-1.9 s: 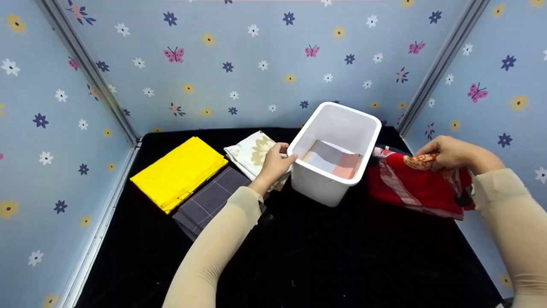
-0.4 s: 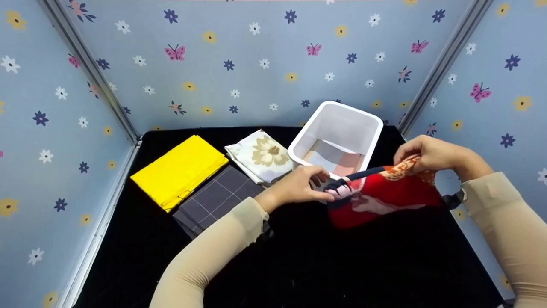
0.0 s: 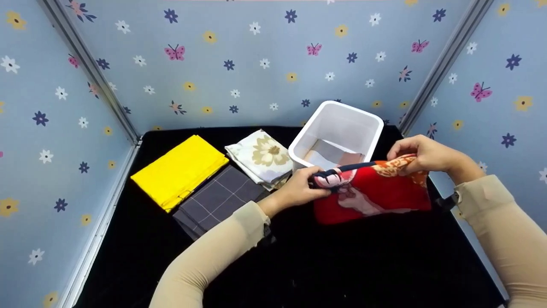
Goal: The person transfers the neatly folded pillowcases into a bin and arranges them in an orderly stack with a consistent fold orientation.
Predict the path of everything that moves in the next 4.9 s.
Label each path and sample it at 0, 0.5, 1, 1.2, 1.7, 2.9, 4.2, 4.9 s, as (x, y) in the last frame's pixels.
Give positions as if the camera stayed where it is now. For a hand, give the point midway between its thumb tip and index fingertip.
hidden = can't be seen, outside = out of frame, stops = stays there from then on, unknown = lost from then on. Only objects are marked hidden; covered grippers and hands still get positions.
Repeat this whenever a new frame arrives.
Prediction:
red patterned folded pillowcase: (372, 190) (359, 190) (345, 184) (342, 182) (338, 177) (348, 159) (339, 163) (340, 162)
left hand: (323, 183) (318, 172) (316, 153) (314, 149) (307, 145) (295, 135) (289, 136) (288, 141)
right hand: (388, 164) (380, 167) (377, 172) (375, 172) (373, 173) (383, 132) (370, 146) (370, 140)

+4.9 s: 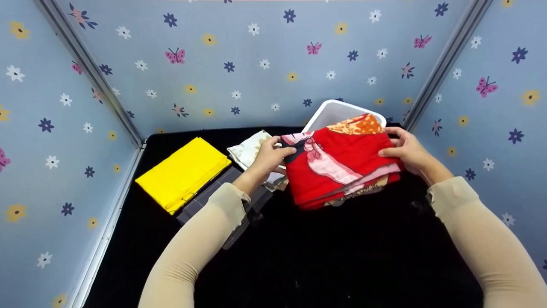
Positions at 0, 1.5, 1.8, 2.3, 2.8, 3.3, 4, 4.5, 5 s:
red patterned folded pillowcase: (341, 162) (346, 143) (343, 146) (345, 147) (349, 140) (348, 130) (344, 124) (342, 133) (341, 135)
left hand: (288, 142) (291, 136) (290, 138) (290, 139) (292, 135) (295, 133) (297, 134) (297, 143) (297, 144)
right hand: (372, 139) (368, 106) (365, 115) (366, 120) (370, 109) (373, 94) (370, 86) (366, 107) (364, 111)

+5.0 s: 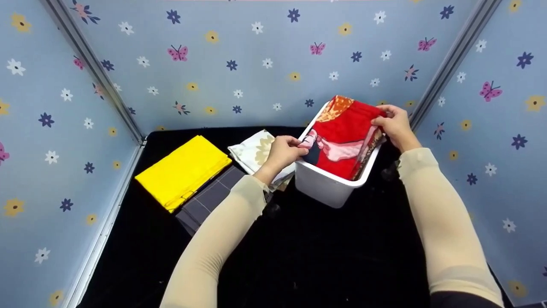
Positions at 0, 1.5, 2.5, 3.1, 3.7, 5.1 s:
red patterned folded pillowcase: (344, 137) (342, 156) stops
left hand: (299, 145) (277, 148) (251, 155) (238, 158) (224, 164) (212, 185)
right hand: (366, 112) (347, 124) (316, 140) (297, 148) (279, 160) (264, 191)

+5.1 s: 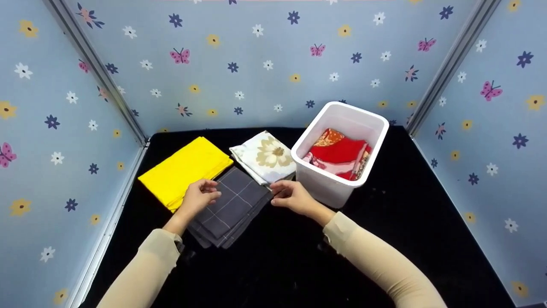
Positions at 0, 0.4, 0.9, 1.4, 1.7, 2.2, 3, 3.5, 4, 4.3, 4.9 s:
left hand: (213, 185) (205, 189) (195, 194) (190, 199) (190, 200) (195, 201) (200, 189) (206, 181) (213, 187) (212, 195) (204, 194)
right hand: (265, 191) (262, 193) (257, 191) (253, 192) (251, 194) (252, 198) (253, 198) (253, 192) (253, 179) (252, 170) (253, 185)

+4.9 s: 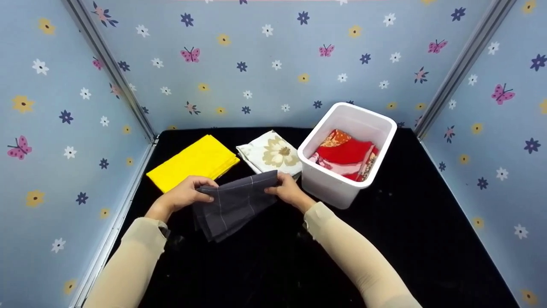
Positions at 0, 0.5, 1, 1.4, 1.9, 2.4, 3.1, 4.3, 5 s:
dark gray checked folded pillowcase: (237, 204) (237, 197) (240, 191) (249, 187) (261, 185) (271, 185) (276, 180) (282, 172) (293, 163)
left hand: (211, 191) (205, 181) (208, 172) (212, 170) (222, 170) (231, 173) (239, 174) (249, 149) (254, 140)
right hand: (259, 183) (261, 178) (265, 174) (271, 171) (277, 164) (279, 160) (291, 153) (309, 161) (321, 156)

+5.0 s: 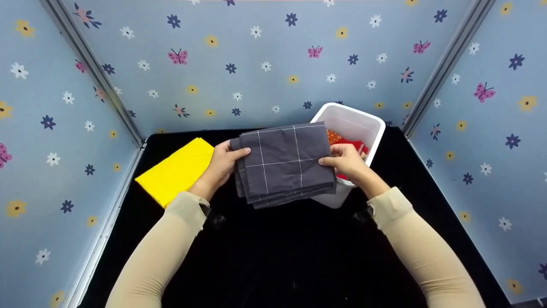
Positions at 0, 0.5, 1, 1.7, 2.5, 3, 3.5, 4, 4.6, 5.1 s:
dark gray checked folded pillowcase: (285, 164) (290, 161) (298, 157) (312, 150) (324, 151) (331, 157) (334, 155) (337, 145) (340, 136) (341, 133)
left hand: (245, 142) (249, 138) (255, 137) (265, 136) (275, 144) (284, 148) (290, 146) (294, 144) (296, 136) (300, 138)
right hand: (313, 156) (318, 151) (327, 150) (342, 134) (349, 126) (350, 133) (357, 127) (363, 114) (368, 103) (367, 102)

